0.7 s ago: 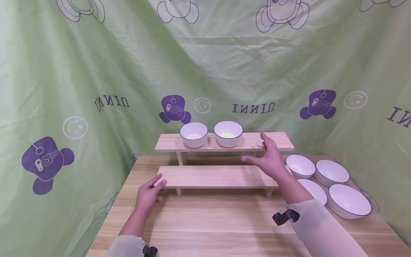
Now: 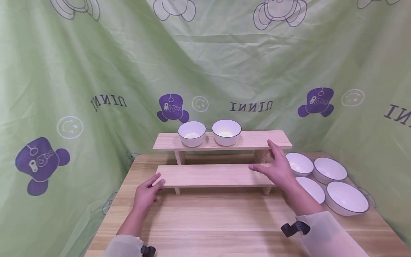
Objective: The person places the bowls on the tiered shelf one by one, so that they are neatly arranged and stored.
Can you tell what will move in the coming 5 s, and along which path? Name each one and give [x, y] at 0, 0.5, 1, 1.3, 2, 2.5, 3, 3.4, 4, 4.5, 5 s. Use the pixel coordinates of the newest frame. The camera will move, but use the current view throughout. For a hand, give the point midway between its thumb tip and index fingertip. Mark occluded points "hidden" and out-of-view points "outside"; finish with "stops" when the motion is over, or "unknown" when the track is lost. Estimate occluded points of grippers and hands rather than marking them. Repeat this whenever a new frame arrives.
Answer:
right hand: [261, 152] [268, 159] [276, 166] [286, 173] [303, 183] [309, 187] [314, 193] [317, 197] [317, 201] [313, 200] [312, 198]

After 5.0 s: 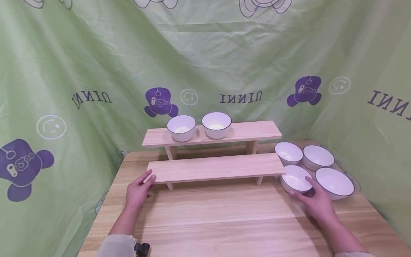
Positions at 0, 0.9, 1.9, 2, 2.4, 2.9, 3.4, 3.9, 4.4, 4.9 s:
white bowl with dark rim: [297, 180] [299, 186] [301, 185] [301, 184] [301, 181] [295, 173] [291, 169] [288, 162] [285, 152] [282, 142]
right hand: [302, 186] [306, 192] [310, 191] [310, 191] [309, 187] [305, 181] [302, 175] [298, 168] [296, 159] [290, 149]

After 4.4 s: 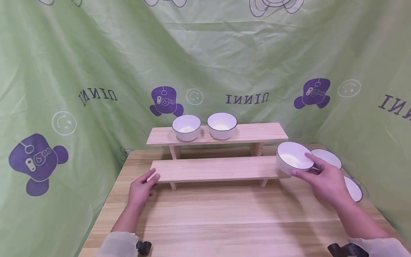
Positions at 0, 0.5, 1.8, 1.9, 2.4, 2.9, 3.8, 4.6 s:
white bowl with dark rim: [295, 158] [290, 148] [274, 134] [273, 134] [268, 130] [264, 128] [255, 125] [252, 124]
right hand: [302, 163] [297, 153] [280, 137] [280, 136] [275, 132] [270, 131] [259, 125] [257, 123]

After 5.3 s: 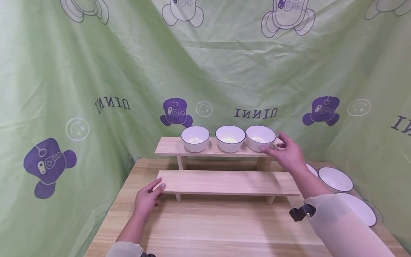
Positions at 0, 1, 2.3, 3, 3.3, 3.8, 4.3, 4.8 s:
right hand: [273, 139] [282, 145] [299, 156] [306, 166] [309, 171] [316, 179] [322, 184] [328, 192]

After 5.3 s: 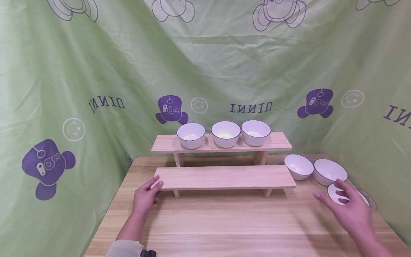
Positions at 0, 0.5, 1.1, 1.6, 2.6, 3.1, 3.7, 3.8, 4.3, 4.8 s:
right hand: [330, 189] [337, 193] [348, 196] [352, 200] [353, 204] [355, 205] [355, 205] [355, 205] [352, 202] [350, 200]

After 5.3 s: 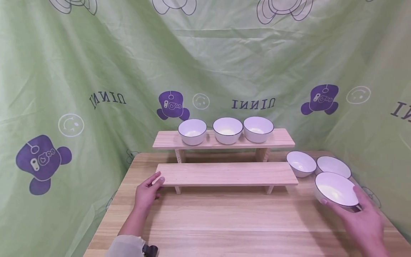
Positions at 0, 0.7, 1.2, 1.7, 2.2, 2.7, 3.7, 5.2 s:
white bowl with dark rim: [336, 191] [323, 189] [312, 189] [302, 188] [293, 186] [282, 184] [259, 180] [226, 176]
right hand: [346, 194] [333, 192] [321, 193] [309, 192] [301, 190] [288, 188] [264, 183] [230, 178]

